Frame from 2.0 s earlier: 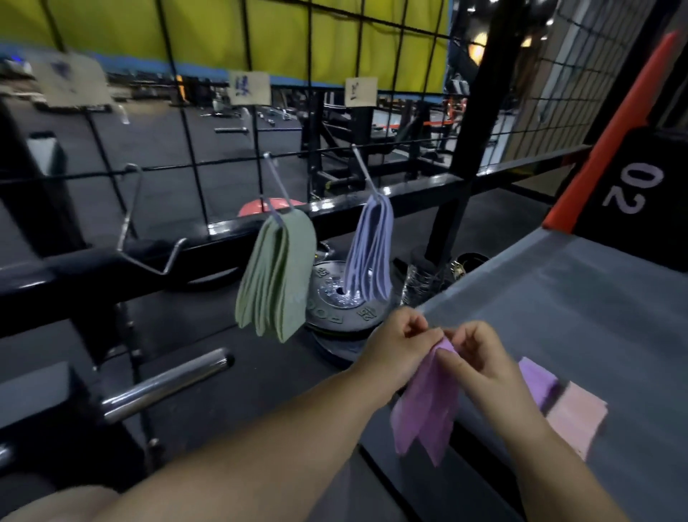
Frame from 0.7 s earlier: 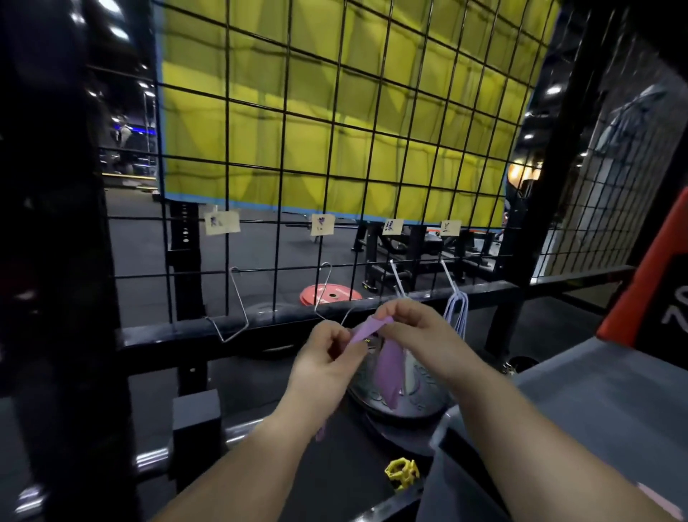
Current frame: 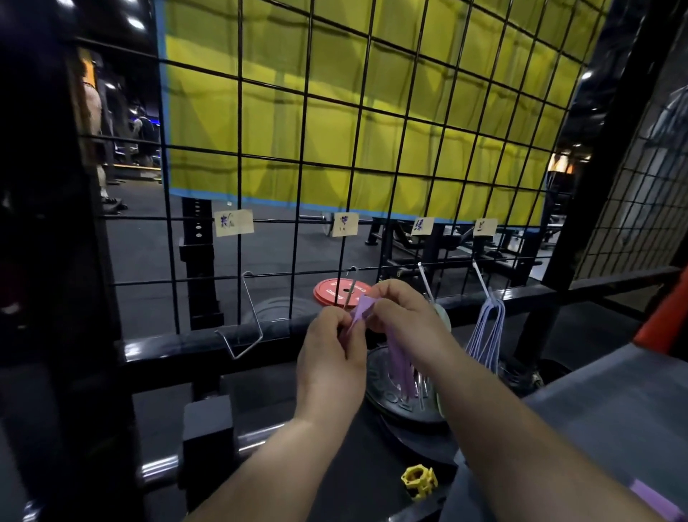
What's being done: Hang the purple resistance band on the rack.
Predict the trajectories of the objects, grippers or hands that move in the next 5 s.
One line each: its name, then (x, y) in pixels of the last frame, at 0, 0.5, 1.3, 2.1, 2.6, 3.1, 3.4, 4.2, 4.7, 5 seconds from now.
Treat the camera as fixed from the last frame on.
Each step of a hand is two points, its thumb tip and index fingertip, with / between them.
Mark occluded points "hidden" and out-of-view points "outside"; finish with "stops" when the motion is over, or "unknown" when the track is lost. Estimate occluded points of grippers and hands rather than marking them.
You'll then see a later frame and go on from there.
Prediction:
purple resistance band: (396, 355) (386, 345) (372, 388) (376, 386) (377, 379) (374, 382) (377, 393) (369, 373) stops
left hand: (358, 317)/(357, 332) (352, 307)/(353, 301) (360, 324)/(376, 314) (360, 324)/(367, 324) (349, 307)/(368, 308) (342, 302)/(359, 311) (366, 330)/(365, 328) (370, 361)/(368, 380) (375, 399)/(370, 405) (375, 412)/(369, 418)
right hand: (370, 309)/(362, 305) (364, 301)/(356, 291) (367, 322)/(360, 330) (375, 324)/(360, 335) (373, 327)/(368, 343) (370, 336)/(363, 353) (368, 342)/(354, 357) (376, 366)/(365, 382) (380, 407)/(381, 427) (380, 411)/(378, 430)

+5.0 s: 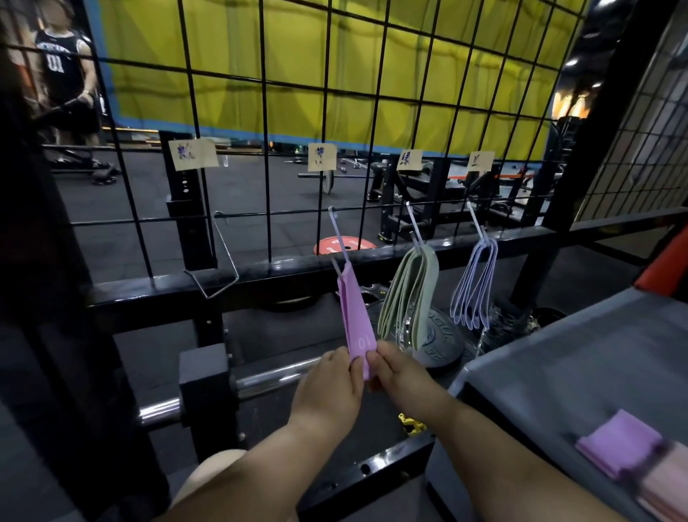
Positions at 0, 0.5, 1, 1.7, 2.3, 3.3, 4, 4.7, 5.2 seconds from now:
purple resistance band: (356, 317) (358, 319) (342, 316) stops
purple resistance band: (619, 442) (619, 442) (619, 442) (619, 442) (633, 432) (587, 422) (473, 378) (314, 317) (312, 267)
left hand: (360, 351)/(355, 358) (362, 358)/(359, 369) (411, 391)/(398, 411) (580, 444)/(568, 441) (593, 422)/(588, 425) (581, 368)/(563, 365) (485, 358)/(468, 340) (332, 292)/(331, 282) (306, 260)/(308, 260)
right hand: (366, 351)/(364, 368) (370, 356)/(373, 375) (428, 380)/(435, 402) (634, 472)/(646, 473) (637, 456)/(633, 448) (569, 385)/(594, 376) (475, 346)/(486, 340) (356, 279)/(346, 273) (323, 245)/(312, 239)

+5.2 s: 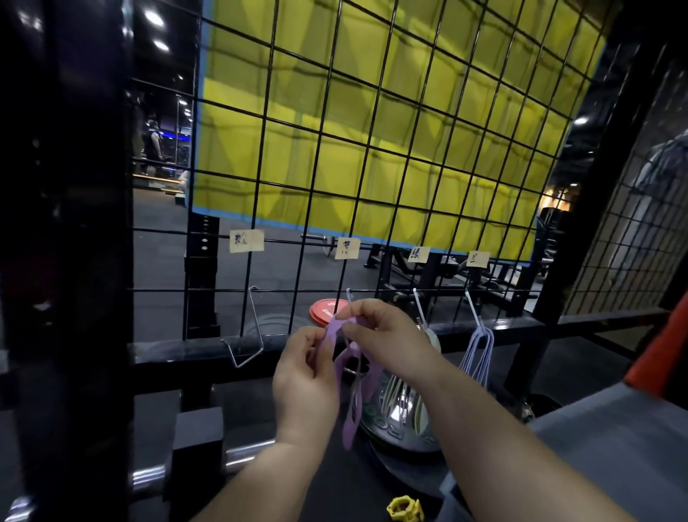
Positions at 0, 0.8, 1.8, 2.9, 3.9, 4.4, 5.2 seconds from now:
purple resistance band: (340, 350) (349, 379) (359, 398) (374, 403) (359, 384) (364, 405) (377, 415)
left hand: (327, 338)/(332, 340) (342, 368)/(352, 353) (349, 362)/(351, 335) (348, 344)/(368, 335) (357, 340)/(369, 331) (366, 343)/(371, 340) (375, 358)/(369, 362)
right hand: (343, 325)/(336, 320) (352, 339)/(349, 337) (373, 342)/(352, 355) (364, 329)/(354, 338) (368, 338)/(355, 348) (367, 337)/(351, 350) (372, 361)/(358, 381)

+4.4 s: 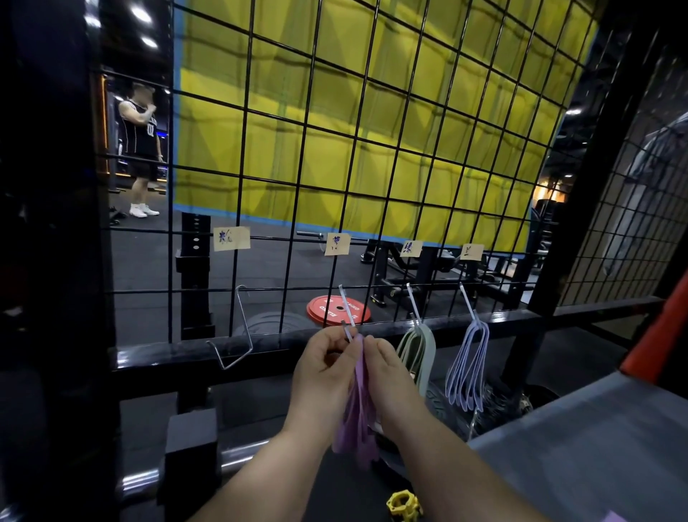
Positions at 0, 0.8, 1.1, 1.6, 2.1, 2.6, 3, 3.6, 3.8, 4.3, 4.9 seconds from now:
purple resistance band: (357, 404) (370, 413) (370, 412) (374, 406) (365, 406) (355, 413) (351, 421) (353, 392) (351, 396) stops
left hand: (358, 340)/(363, 337) (368, 355)/(361, 360) (358, 355)/(371, 333) (356, 342)/(370, 338) (337, 351)/(353, 338) (336, 337)/(348, 336) (356, 361)/(333, 340) (375, 403)/(354, 406) (358, 403)/(349, 411) (347, 414)/(342, 420) (348, 439)/(348, 434)
right hand: (359, 333)/(344, 348) (365, 358)/(351, 379) (361, 358)/(344, 376) (362, 354)/(349, 375) (355, 355)/(354, 382) (348, 361)/(345, 386) (350, 366)/(332, 376) (361, 406)/(358, 422) (360, 408)/(356, 428) (356, 423)/(361, 448) (358, 437)/(363, 453)

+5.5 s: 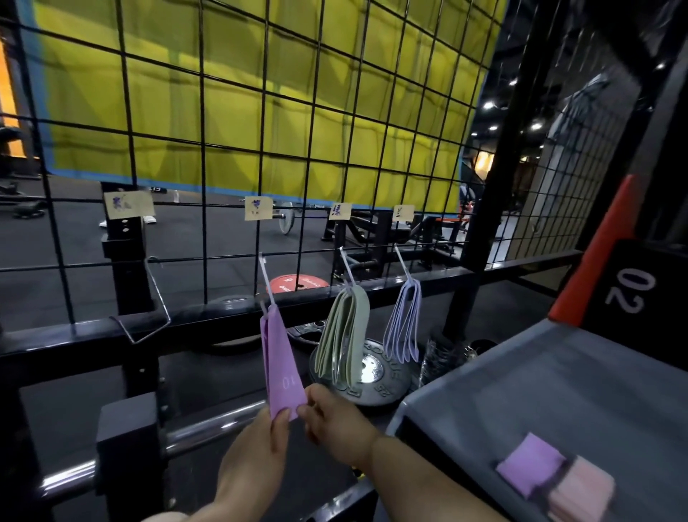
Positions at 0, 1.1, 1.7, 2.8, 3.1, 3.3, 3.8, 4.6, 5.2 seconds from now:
purple resistance band: (530, 464) (530, 464) (530, 464) (460, 463) (439, 449) (386, 436) (298, 352) (244, 310) (259, 337)
left hand: (281, 404)/(285, 403) (441, 451)/(435, 464) (502, 474)/(494, 476) (468, 413)/(451, 413) (452, 437)/(420, 412) (407, 412)/(384, 400) (291, 370)/(288, 367) (236, 310)/(238, 315) (262, 337)/(266, 307)
right hand: (296, 407)/(299, 414) (489, 440)/(495, 450) (542, 486)/(533, 464) (466, 432)/(488, 435) (441, 422)/(455, 421) (402, 405)/(418, 403) (316, 358)/(314, 347) (264, 287)/(261, 294) (280, 310)/(286, 319)

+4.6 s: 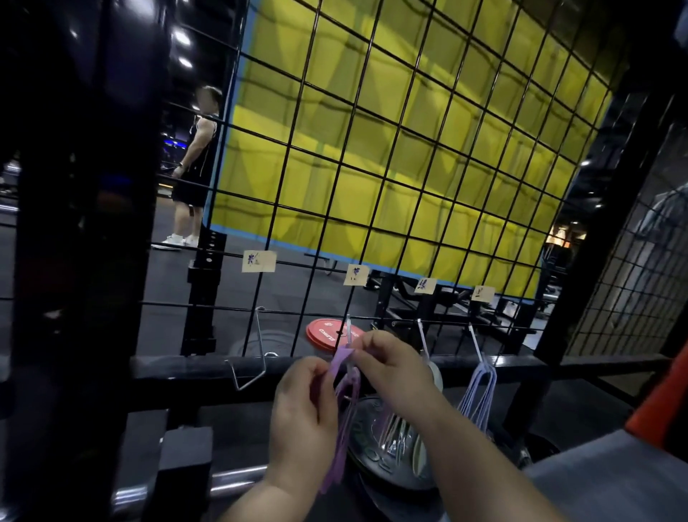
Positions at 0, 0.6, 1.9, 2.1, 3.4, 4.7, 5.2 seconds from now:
purple resistance band: (342, 377) (351, 406) (358, 429) (367, 436) (367, 448) (363, 425) (359, 428)
left hand: (329, 373)/(330, 377) (344, 403)/(357, 375) (351, 383)/(364, 372) (354, 378)/(366, 372) (364, 382)/(358, 374) (364, 467)/(361, 476) (356, 471)/(353, 488)
right hand: (353, 353)/(350, 360) (365, 378)/(369, 389) (356, 384)/(340, 391) (354, 384)/(339, 399) (352, 391)/(339, 404) (366, 476)/(358, 485) (359, 474)/(346, 480)

